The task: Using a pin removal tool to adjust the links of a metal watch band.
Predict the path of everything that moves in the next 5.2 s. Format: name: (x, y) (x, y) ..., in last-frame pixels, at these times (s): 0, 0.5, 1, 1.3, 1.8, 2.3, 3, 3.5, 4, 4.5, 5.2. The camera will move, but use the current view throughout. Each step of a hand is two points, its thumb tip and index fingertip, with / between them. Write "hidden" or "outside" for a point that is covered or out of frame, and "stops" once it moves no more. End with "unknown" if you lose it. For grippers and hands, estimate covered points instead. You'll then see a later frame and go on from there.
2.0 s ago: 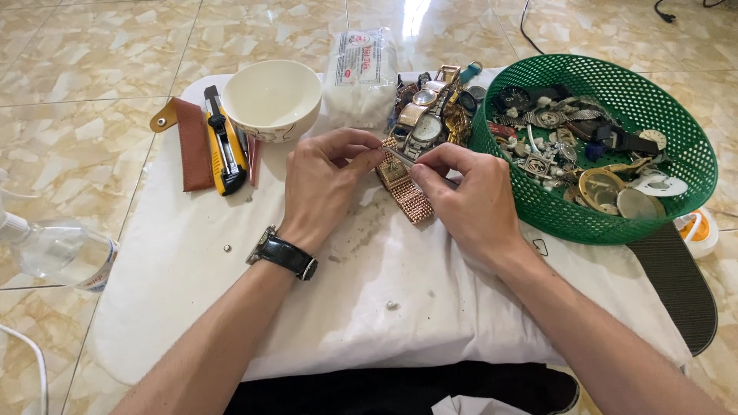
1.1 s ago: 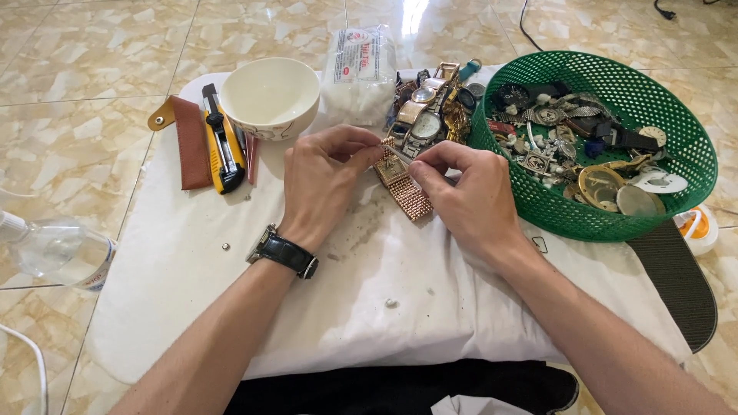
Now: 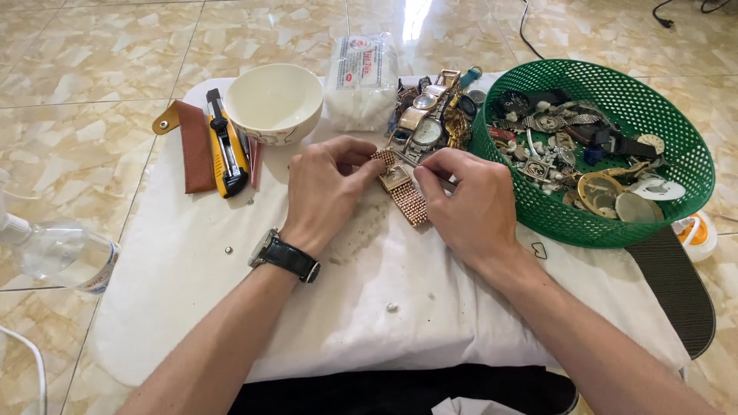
left hand: (385, 165)/(378, 152) (381, 168)/(374, 150) (379, 167)/(378, 154) (378, 169)/(375, 154) (378, 169)/(377, 157) (379, 166)/(384, 149) (381, 169)/(383, 147) (380, 168)/(370, 137) stops

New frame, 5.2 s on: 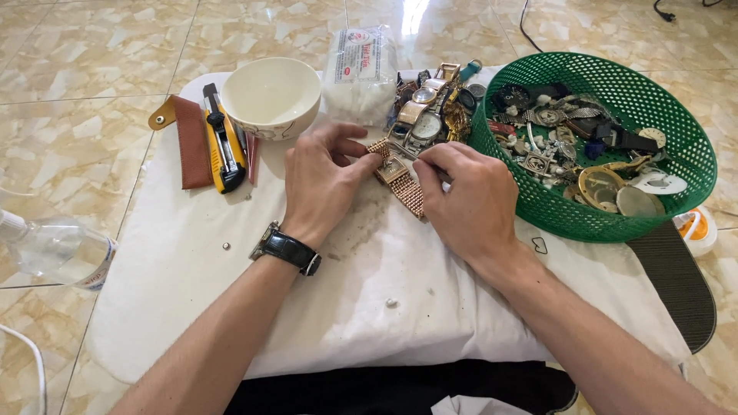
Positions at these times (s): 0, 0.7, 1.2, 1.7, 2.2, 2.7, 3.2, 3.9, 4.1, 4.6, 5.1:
left hand: (379, 162)/(367, 137) (383, 151)/(374, 151) (384, 154)/(376, 153) (378, 160)/(380, 152) (378, 159)/(380, 151) (378, 161)/(381, 150) (380, 161)/(381, 152) (378, 160)/(378, 150) stops

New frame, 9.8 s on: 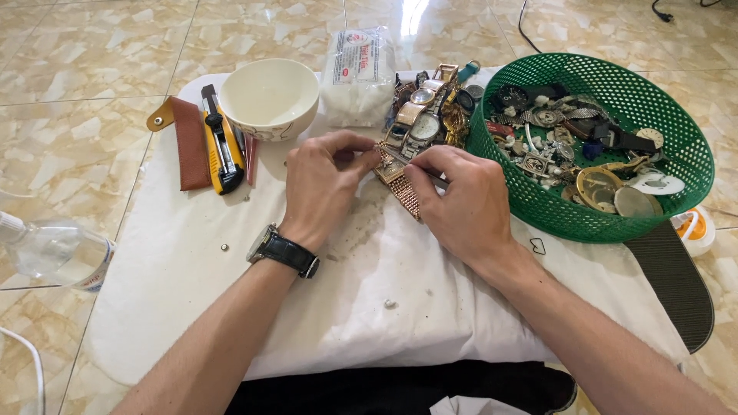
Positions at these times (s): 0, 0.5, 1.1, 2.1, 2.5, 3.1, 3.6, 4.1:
right hand: (416, 167)/(409, 171) (419, 165)/(413, 166) (410, 167)/(407, 171) (401, 170)/(401, 172) (404, 169)/(403, 173) stops

